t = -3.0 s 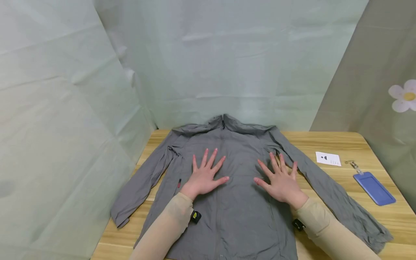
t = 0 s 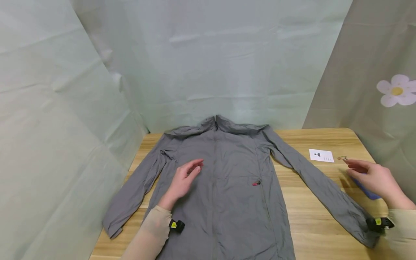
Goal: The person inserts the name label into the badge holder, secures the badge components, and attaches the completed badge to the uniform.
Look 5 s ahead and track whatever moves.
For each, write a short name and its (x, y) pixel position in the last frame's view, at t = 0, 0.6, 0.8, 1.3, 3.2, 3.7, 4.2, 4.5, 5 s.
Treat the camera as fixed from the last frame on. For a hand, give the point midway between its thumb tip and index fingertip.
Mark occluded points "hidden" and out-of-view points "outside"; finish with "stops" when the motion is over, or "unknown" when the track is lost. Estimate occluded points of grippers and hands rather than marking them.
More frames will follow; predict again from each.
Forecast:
blue badge holder: (367, 188) (367, 188) (365, 183) (366, 183) hidden (360, 181) (339, 169) (325, 161) (290, 159)
metal badge clip with clear strap: (344, 160) (344, 160) (347, 161) (347, 161) hidden (350, 159) (343, 151) (338, 145) (304, 142)
left hand: (194, 165) (195, 168) (196, 168) (196, 168) (198, 172) (198, 172) (200, 171) (205, 171) (213, 167)
right hand: (341, 166) (356, 172) (356, 171) (353, 169) unknown

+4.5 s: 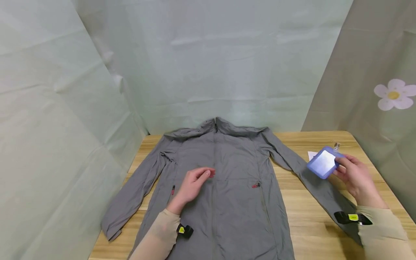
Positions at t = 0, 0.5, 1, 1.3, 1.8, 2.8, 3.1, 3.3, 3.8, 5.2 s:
blue badge holder: (324, 162) (290, 160) (267, 159) (255, 161) (252, 162) (249, 163) (245, 163) (243, 164) (239, 164) (240, 166)
metal badge clip with clear strap: (337, 147) (303, 144) (280, 144) (270, 146) (266, 146) (264, 151) (265, 154) (263, 158) (260, 162) (260, 166)
left hand: (205, 172) (213, 169) (226, 163) (232, 165) (232, 166) (230, 167) (226, 165) (223, 162) stops
right hand: (330, 157) (296, 155) (272, 154) (262, 156) (256, 158) (254, 159) (254, 159) (256, 158) (254, 164) (256, 167)

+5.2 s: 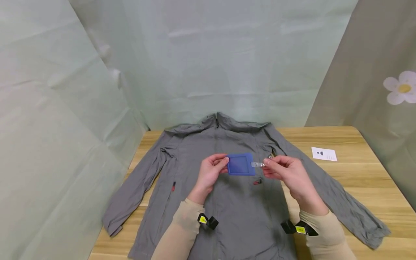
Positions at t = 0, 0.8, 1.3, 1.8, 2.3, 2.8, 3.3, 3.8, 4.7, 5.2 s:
blue badge holder: (240, 164) (241, 164) (237, 158) (236, 156) (237, 156) (237, 156) (236, 156) (237, 156) stops
metal badge clip with clear strap: (261, 164) (259, 162) (255, 161) (253, 162) stops
left hand: (221, 158) (226, 157) (237, 161) stops
right hand: (258, 165) (256, 161) (251, 161) stops

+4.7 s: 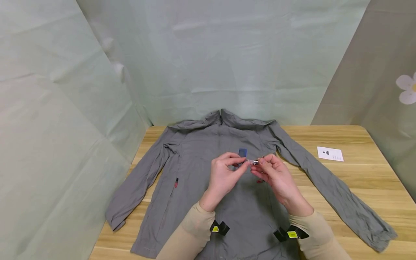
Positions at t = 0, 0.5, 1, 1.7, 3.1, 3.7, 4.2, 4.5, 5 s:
blue badge holder: (242, 154) (244, 154) (244, 154) (246, 155) (251, 159) (253, 163) stops

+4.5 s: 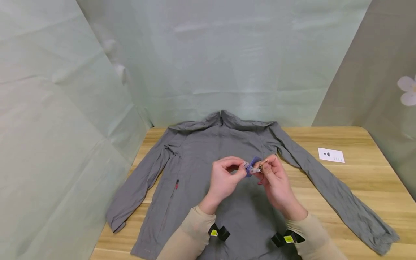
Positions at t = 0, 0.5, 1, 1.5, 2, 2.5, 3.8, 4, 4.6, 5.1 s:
blue badge holder: (252, 165) (252, 165) (254, 163) (252, 162) (251, 164) (250, 165) (244, 160) (244, 160) (243, 159) (239, 156)
metal badge clip with clear strap: (259, 169) (260, 167) (260, 165) (260, 168) (263, 166) (267, 163) (269, 160) (269, 160) (274, 157) (275, 154)
left hand: (240, 167) (240, 165) (242, 166) (244, 165) (238, 155) (234, 156) (227, 156) (226, 156) (225, 155) (221, 154)
right hand: (258, 166) (258, 164) (259, 162) (259, 163) (261, 162) (264, 161) (264, 158) (264, 158) (267, 156) (270, 154)

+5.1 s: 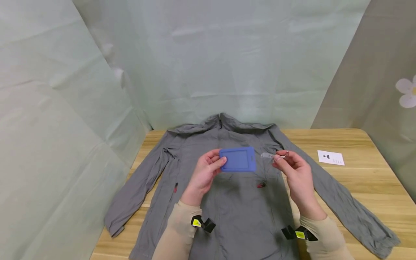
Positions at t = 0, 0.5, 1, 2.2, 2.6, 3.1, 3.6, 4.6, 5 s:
metal badge clip with clear strap: (274, 157) (277, 155) (258, 167) (255, 172) (256, 172) (256, 172) (256, 172) (256, 172) hidden
left hand: (219, 156) (214, 154) (213, 153) (216, 155) (216, 155) (216, 155) (218, 156) (224, 164) (225, 165)
right hand: (269, 157) (274, 156) (254, 166) (251, 164) (258, 152) (256, 155) (255, 155) (250, 160) (250, 163)

